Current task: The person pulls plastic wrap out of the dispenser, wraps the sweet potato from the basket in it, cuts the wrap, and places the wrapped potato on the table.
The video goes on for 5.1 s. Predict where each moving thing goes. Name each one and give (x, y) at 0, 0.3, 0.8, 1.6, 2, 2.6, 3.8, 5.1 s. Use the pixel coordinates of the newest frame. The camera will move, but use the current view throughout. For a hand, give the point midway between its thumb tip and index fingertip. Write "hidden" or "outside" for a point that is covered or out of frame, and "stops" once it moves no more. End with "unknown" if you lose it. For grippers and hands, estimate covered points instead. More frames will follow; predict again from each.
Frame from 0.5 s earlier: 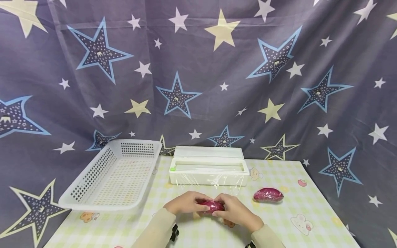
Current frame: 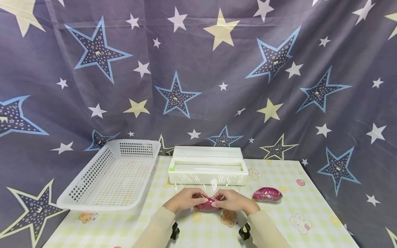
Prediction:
purple sweet potato: (209, 205) (210, 202) (210, 199) (210, 193) stops
left hand: (202, 198) (200, 197) (204, 198) (203, 191) (204, 187) (202, 188) (202, 188) (171, 167)
right hand: (207, 200) (208, 199) (210, 194) (207, 192) (208, 191) (207, 188) (235, 170) (236, 173)

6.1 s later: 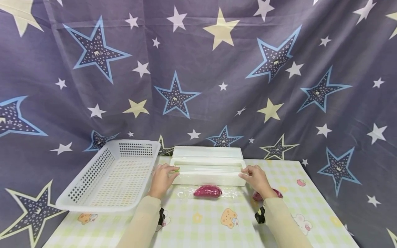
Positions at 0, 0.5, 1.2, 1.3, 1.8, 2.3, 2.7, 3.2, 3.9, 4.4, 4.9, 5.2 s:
green slide cutter: (176, 169) (180, 170) (187, 170) (188, 170) (190, 170) (192, 170) (197, 170) (201, 170) (207, 170) (213, 171) (220, 171) (221, 171)
left hand: (175, 171) (176, 171) (179, 170) (179, 170) (185, 169) (187, 169) (192, 169) (196, 170) (202, 170) (208, 170) (215, 170) (216, 170)

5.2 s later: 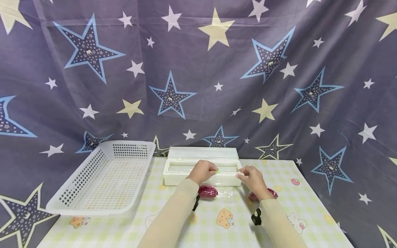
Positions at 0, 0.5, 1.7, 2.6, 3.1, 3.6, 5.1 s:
clear plastic wrap sheet: (211, 189) (211, 189) (211, 189) (211, 189) (211, 189) (211, 189) (203, 191)
green slide cutter: (217, 172) (223, 171) (232, 172) (237, 172) (240, 172) stops
left hand: (212, 171) (217, 170) (226, 170) (230, 170) (234, 171) (230, 171) (195, 190)
right hand: (233, 173) (233, 172) (233, 173) (233, 172) (232, 172) (233, 170) (208, 190)

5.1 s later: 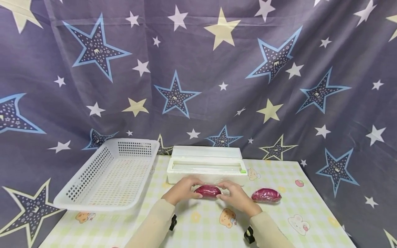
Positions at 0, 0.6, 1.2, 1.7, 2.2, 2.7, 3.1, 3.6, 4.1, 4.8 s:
purple sweet potato: (208, 192) (208, 194) (209, 196) (211, 200) (213, 205) (210, 210) (208, 207) (209, 203) (207, 201) (208, 196)
clear plastic wrap sheet: (208, 188) (207, 189) (209, 192) (211, 193) (211, 196) (210, 201) (209, 198) stops
left hand: (198, 189) (197, 193) (198, 197) (199, 200) (199, 203) (199, 207) (198, 201) (198, 195) stops
right hand: (212, 189) (210, 193) (211, 196) (212, 200) (213, 204) (213, 207) (213, 202) (213, 196) (212, 193) (210, 196)

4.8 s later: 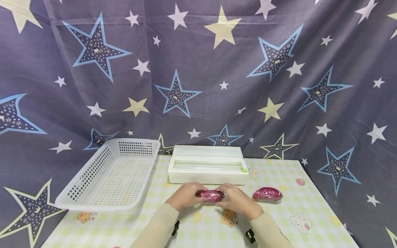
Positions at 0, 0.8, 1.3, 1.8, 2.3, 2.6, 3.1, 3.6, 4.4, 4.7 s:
right hand: (211, 195) (211, 195) (211, 195) (211, 190) (215, 193) (219, 191) (218, 199) (221, 197) (218, 191) (214, 192)

